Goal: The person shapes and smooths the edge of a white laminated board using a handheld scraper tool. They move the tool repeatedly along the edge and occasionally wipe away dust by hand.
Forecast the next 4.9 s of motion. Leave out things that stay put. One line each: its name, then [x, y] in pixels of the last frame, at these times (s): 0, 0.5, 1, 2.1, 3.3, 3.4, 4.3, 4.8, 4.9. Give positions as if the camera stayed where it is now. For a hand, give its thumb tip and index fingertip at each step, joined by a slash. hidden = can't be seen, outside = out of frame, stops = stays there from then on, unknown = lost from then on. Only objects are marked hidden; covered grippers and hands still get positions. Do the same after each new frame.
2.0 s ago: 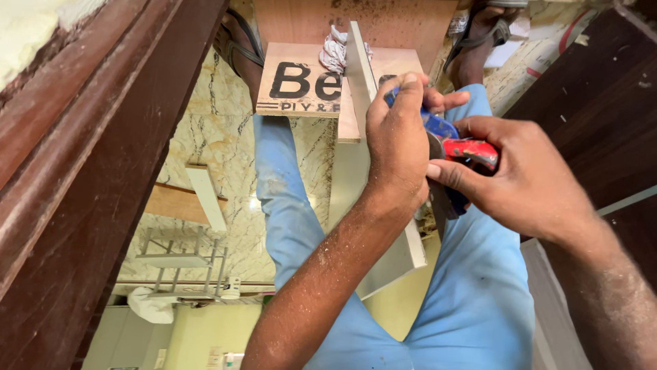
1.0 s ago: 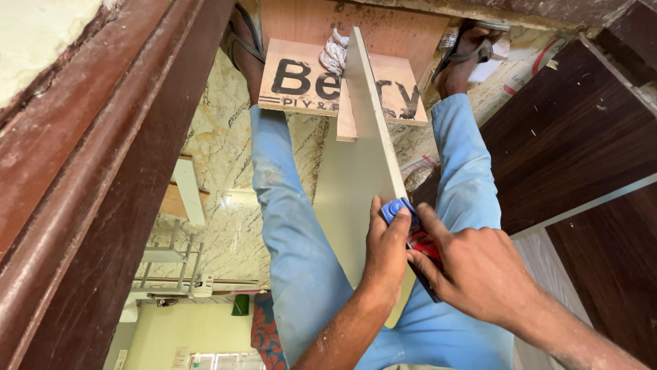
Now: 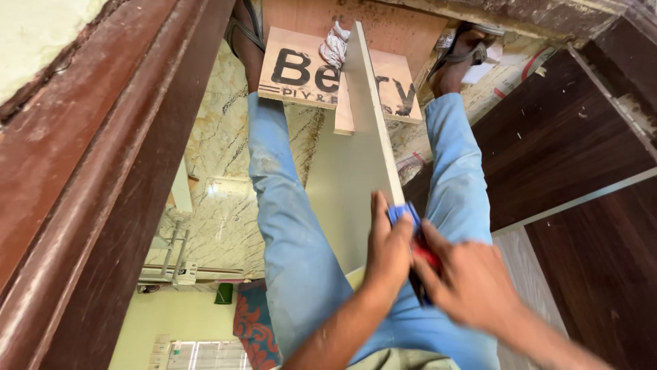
blue and red hand plane: [418, 250] [420, 256] [415, 252] [454, 137] [417, 261] [416, 265] [403, 241] [405, 245] [399, 223]
left hand: [404, 218]/[379, 196] [403, 209]/[379, 188] [396, 217]/[377, 199] [376, 213]/[411, 204] [409, 223]/[375, 202] [404, 223]/[377, 201] [385, 202]/[376, 181] [386, 211]/[370, 191] [382, 194]/[367, 176]
right hand: [410, 253]/[420, 216] [413, 266]/[421, 221] [410, 258]/[413, 214] [452, 124]/[454, 120] [410, 275]/[425, 231] [406, 275]/[421, 233] [401, 251]/[414, 245] [401, 254]/[409, 228] [393, 227]/[407, 220]

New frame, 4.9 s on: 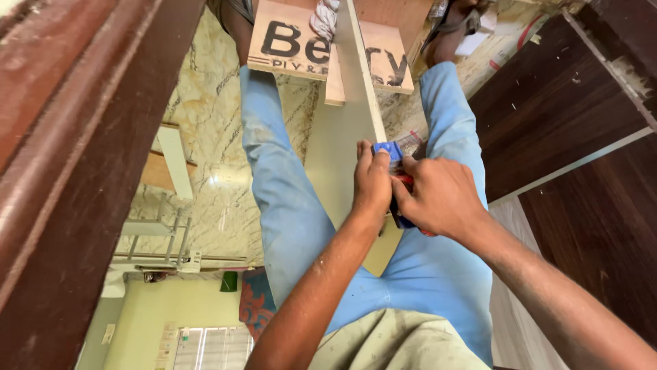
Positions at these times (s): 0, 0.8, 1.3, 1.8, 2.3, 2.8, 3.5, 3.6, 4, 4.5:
blue and red hand plane: [398, 182] [412, 222] [408, 209] [405, 194] [410, 196] [446, 140] [413, 186] [410, 187] [409, 176] [399, 140]
left hand: [381, 157]/[367, 145] [390, 191]/[373, 174] [388, 182]/[373, 166] [385, 167]/[376, 155] [388, 171]/[372, 156] [359, 212]/[391, 195] [405, 148]/[374, 139] [400, 155]/[370, 145] [398, 145]/[387, 142] [388, 111]/[384, 119]
right hand: [392, 179]/[405, 174] [407, 227]/[416, 210] [403, 215]/[413, 199] [396, 197]/[406, 185] [405, 203]/[413, 185] [440, 123]/[450, 117] [415, 183]/[415, 172] [407, 180]/[410, 172] [406, 171]/[414, 168] [398, 135]/[412, 137]

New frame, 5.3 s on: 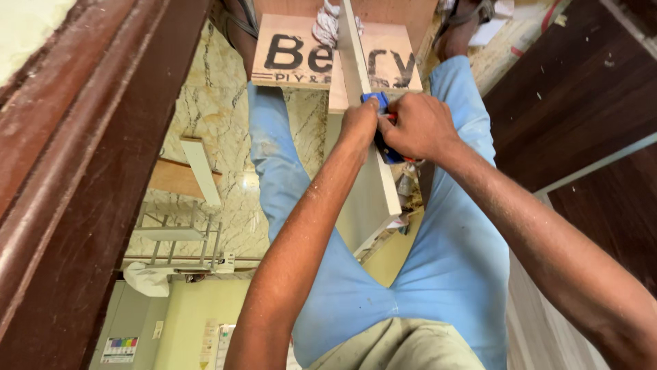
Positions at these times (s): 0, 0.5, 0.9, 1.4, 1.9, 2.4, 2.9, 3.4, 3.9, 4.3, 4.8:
blue and red hand plane: [383, 125] [396, 178] [397, 207] [377, 129] [371, 97] [378, 115] [381, 162] [391, 187] [376, 133] [365, 80] [365, 89]
left hand: [372, 100]/[377, 113] [383, 145]/[381, 147] [380, 175]/[378, 168] [371, 109]/[377, 120] [366, 73]/[374, 84] [364, 95]/[370, 99] [361, 138]/[368, 137] [368, 153]/[363, 147] [360, 110]/[365, 108] [354, 53]/[365, 60] [348, 66]/[362, 76]
right hand: [381, 121]/[394, 122] [394, 173]/[403, 181] [392, 205]/[399, 187] [369, 116]/[391, 129] [362, 82]/[380, 93] [370, 99]/[385, 111] [369, 156]/[387, 157] [386, 187]/[393, 164] [366, 122]/[383, 134] [352, 60]/[370, 70] [358, 76]/[376, 90]

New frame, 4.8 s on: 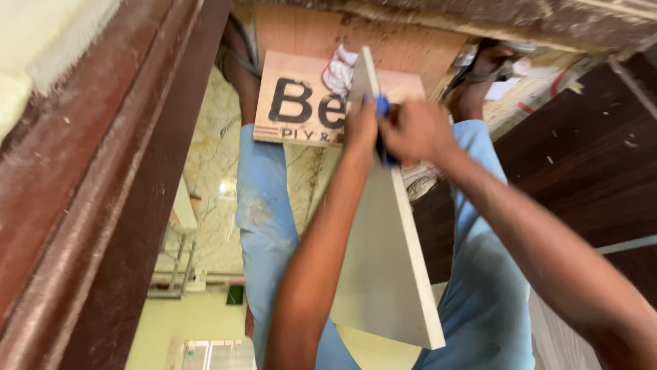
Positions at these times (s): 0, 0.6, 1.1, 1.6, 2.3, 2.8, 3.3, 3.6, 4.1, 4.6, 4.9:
blue and red hand plane: [385, 129] [393, 141] [405, 219] [388, 122] [385, 115] [384, 102] [393, 142] [379, 100] [385, 99] [399, 179] [384, 106]
left hand: [367, 100]/[379, 109] [378, 113]/[382, 108] [385, 180]/[369, 168] [379, 101]/[381, 111] [380, 93]/[388, 102] [375, 74]/[384, 81] [375, 116]/[383, 128] [368, 78]/[378, 89] [377, 77]/[387, 81] [381, 151]/[374, 142] [374, 83]/[381, 93]
right hand: [382, 122]/[400, 138] [388, 130]/[401, 134] [402, 207]/[411, 204] [384, 107]/[401, 123] [383, 100]/[396, 122] [379, 86]/[394, 96] [390, 133]/[404, 144] [375, 87]/[391, 101] [381, 84]/[399, 97] [397, 173]/[412, 178] [378, 90]/[396, 107]

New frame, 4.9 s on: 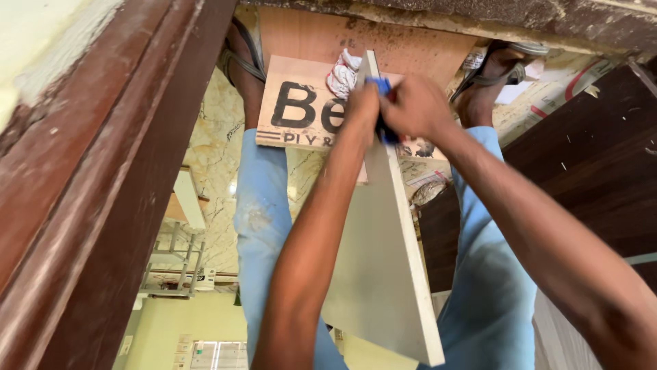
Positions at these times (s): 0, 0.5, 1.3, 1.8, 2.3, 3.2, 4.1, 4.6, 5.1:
blue and red hand plane: [384, 111] [385, 122] [383, 98] [387, 135] [404, 230] [384, 105] [430, 135] [461, 154] [460, 149]
left hand: [374, 87]/[382, 97] [373, 98]/[384, 101] [373, 73]/[383, 76] [368, 106]/[383, 119] [383, 202]/[378, 188] [376, 77]/[384, 87] [360, 130]/[364, 101] [375, 214]/[406, 202] [403, 201]/[424, 190]
right hand: [377, 96]/[396, 113] [379, 110]/[402, 126] [378, 81]/[396, 91] [385, 127]/[406, 143] [401, 235]/[416, 226] [380, 90]/[398, 96] [435, 119]/[446, 147] [474, 145]/[466, 169] [470, 143]/[463, 168]

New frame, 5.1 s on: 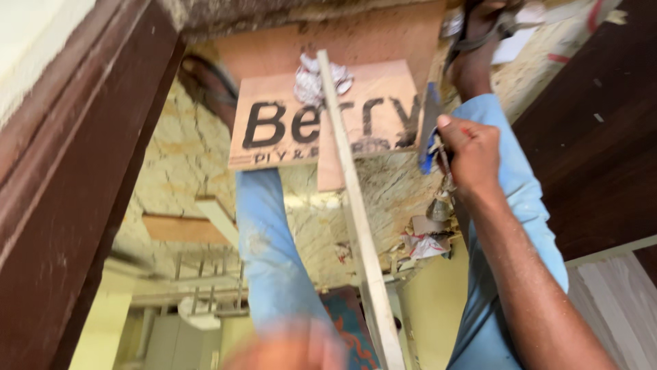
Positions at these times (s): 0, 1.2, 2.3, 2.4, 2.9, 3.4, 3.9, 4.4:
blue and red hand plane: [431, 128] [412, 131] [408, 133] [412, 130] [414, 120] stops
left hand: [317, 224]/[334, 208] [284, 116]/[308, 81] [300, 268]/[329, 216] [309, 306]/[338, 256] [343, 282]/[360, 247] [359, 345]/[380, 306] [350, 342]/[369, 311] [366, 333]/[384, 307]
right hand: [440, 119]/[440, 148] [422, 121]/[410, 128] [419, 122]/[412, 142] [420, 118]/[421, 143] [425, 108]/[429, 137] [425, 101]/[428, 132] stops

